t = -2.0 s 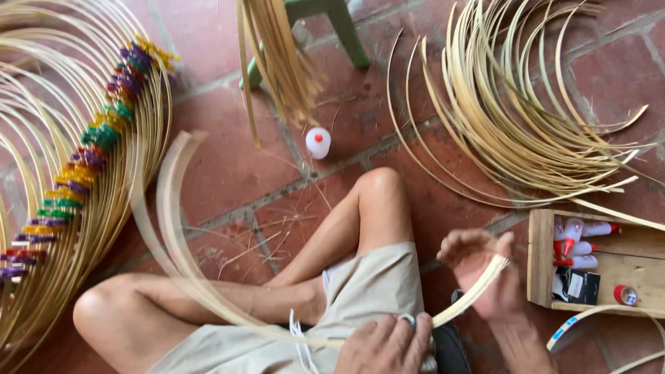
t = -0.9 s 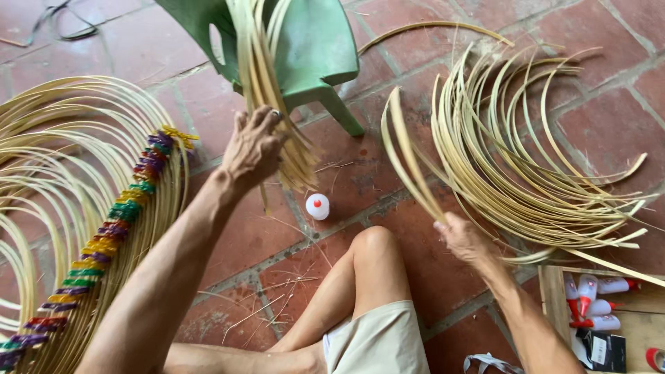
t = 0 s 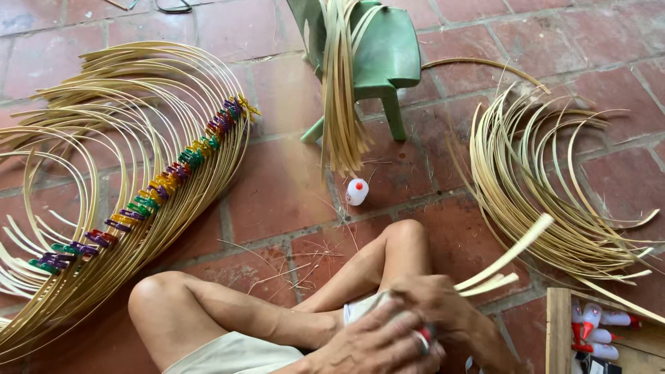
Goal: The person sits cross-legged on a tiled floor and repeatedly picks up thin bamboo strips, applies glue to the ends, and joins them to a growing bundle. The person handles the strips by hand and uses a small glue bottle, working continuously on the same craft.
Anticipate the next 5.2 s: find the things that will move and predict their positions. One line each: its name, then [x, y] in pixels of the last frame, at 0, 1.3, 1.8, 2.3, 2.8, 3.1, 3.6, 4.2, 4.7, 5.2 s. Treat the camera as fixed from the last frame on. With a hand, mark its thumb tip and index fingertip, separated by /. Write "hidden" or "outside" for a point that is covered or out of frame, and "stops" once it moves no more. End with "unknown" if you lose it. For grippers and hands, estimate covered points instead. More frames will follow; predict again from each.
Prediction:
bunch of curved bamboo strips: [416, 306] [351, 348] [358, 360] outside [369, 352] [335, 335] [324, 330] [332, 319] [324, 327] [314, 366]
left hand: [405, 354]/[433, 338] [390, 370]/outside outside outside outside [378, 345]/[388, 350] [382, 362]/[395, 361] [421, 346]/[440, 359] outside outside
right hand: [400, 291]/[406, 286] [553, 226]/[536, 212] [565, 328]/[553, 309] [553, 338]/[542, 305] outside/[613, 360] [452, 307]/[480, 283] [483, 316]/[503, 290] [507, 339]/[505, 303] [485, 355]/outside [436, 330]/[442, 373]

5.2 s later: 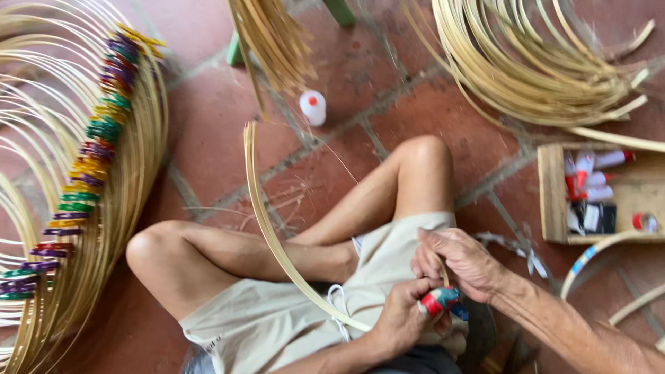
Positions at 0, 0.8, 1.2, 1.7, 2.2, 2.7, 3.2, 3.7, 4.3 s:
bunch of curved bamboo strips: [317, 299] outside hidden hidden hidden hidden hidden hidden hidden
bunch of curved bamboo strips: hidden hidden hidden [505, 50] outside [557, 161] [332, 241] [318, 264] [302, 268]
left hand: [444, 300]/[452, 297] [256, 55]/[273, 45] [240, 84]/[247, 64] [284, 231]/[284, 213] [290, 215]/[287, 204] [308, 212]/[312, 195] [344, 248]/[349, 213] [378, 254]/[386, 260] [451, 244]/[461, 246]
right hand: [430, 228]/[443, 265] [473, 153]/[480, 146] [493, 111]/[501, 106] [525, 72]/[536, 77] outside [527, 175]/[525, 174] [365, 233]/[365, 230] [401, 215]/[405, 203] [495, 188]/[508, 143]

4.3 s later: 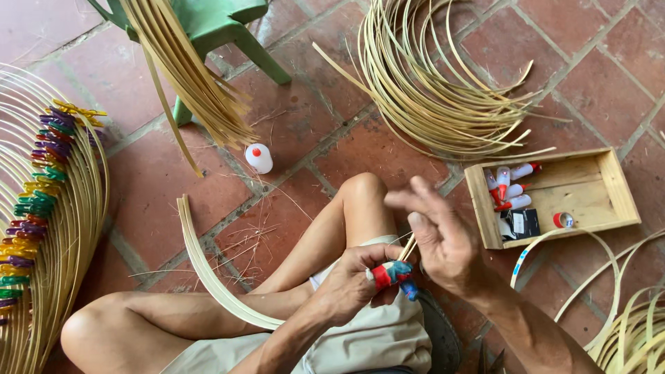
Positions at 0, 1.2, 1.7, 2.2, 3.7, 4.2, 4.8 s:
bunch of curved bamboo strips: [260, 318] [278, 351] [173, 259] [113, 43] hidden hidden hidden
bunch of curved bamboo strips: hidden hidden hidden hidden [305, 290] [271, 311] [259, 317]
left hand: [398, 269]/[408, 269] [421, 350]/[428, 365] [339, 255]/[343, 241] [178, 131]/[179, 128] [312, 293]/[319, 263] [335, 279]/[345, 281] [375, 279]/[388, 274]
right hand: [418, 214]/[420, 174] [389, 290]/[410, 319] [409, 181]/[398, 181] [415, 145]/[424, 146] [330, 269]/[336, 265] [370, 203]/[364, 169] [375, 239]/[369, 215]

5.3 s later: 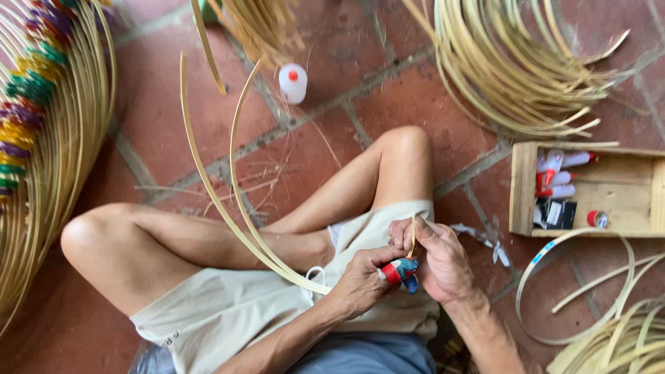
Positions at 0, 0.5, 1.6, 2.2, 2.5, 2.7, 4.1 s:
bunch of curved bamboo strips: [281, 268] [274, 293] outside hidden hidden hidden hidden
bunch of curved bamboo strips: hidden hidden hidden [520, 27] outside [532, 87] [315, 249]
left hand: [409, 265]/[416, 261] [397, 298]/[397, 281] [201, 6]/outside [265, 188]/[267, 170] [255, 198]/[258, 177] [262, 199]/[268, 178] [351, 245]/[370, 234]
right hand: [423, 221]/[410, 250] [407, 236]/[403, 251] [461, 114]/[464, 112] [531, 63]/[541, 62] [613, 94]/[595, 99] [501, 170]/[495, 168] [445, 159]/[439, 132]

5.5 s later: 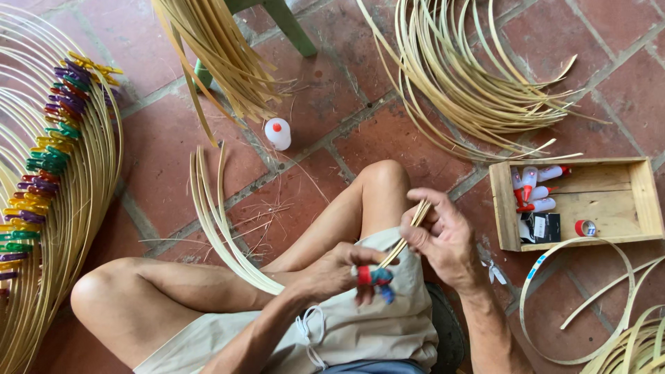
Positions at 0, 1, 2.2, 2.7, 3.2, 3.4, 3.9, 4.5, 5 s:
bunch of curved bamboo strips: [281, 289] [281, 293] [257, 272] outside hidden hidden hidden hidden hidden
bunch of curved bamboo strips: hidden hidden hidden [421, 145] [489, 83] [433, 114] [500, 126] [326, 246] [307, 279]
left hand: [380, 276]/[394, 271] [401, 281]/[414, 279] [380, 262]/[370, 238] [224, 69]/[222, 70] [324, 147]/[325, 125] [408, 154]/[417, 133] [460, 234]/[490, 199] [252, 231]/[244, 214] [349, 264]/[354, 246]
right hand: [404, 228]/[409, 193] [437, 239]/[408, 256] [431, 169]/[422, 171] [422, 144]/[426, 143] [472, 138]/[464, 135] [440, 200]/[425, 190] [451, 236]/[444, 227] [380, 238]/[375, 224] [379, 260]/[374, 250]

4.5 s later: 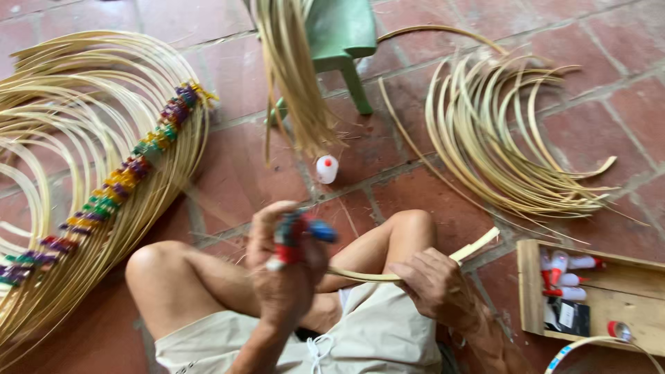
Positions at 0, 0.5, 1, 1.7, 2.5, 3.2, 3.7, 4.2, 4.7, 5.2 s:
bunch of curved bamboo strips: [348, 274] [325, 301] [333, 288] [334, 293] [320, 314] [323, 315] [329, 308] [321, 312] [317, 313] [300, 328]
left hand: [296, 234]/[293, 218] [366, 295]/[374, 280] [387, 289]/[399, 292] [386, 299]/[405, 300] [358, 329]/[395, 332] [427, 325]/[443, 332] [425, 336]/[449, 333] [422, 346]/[442, 343] [432, 342]/[443, 346] outside
right hand: [399, 279]/[398, 264] [395, 299]/[392, 288] [488, 266]/[520, 225] [475, 272]/[475, 252] [467, 272]/[483, 246] [453, 302]/[486, 260] [467, 312]/[503, 279] [457, 316]/[463, 293] [482, 321]/[443, 313] [442, 338]/outside

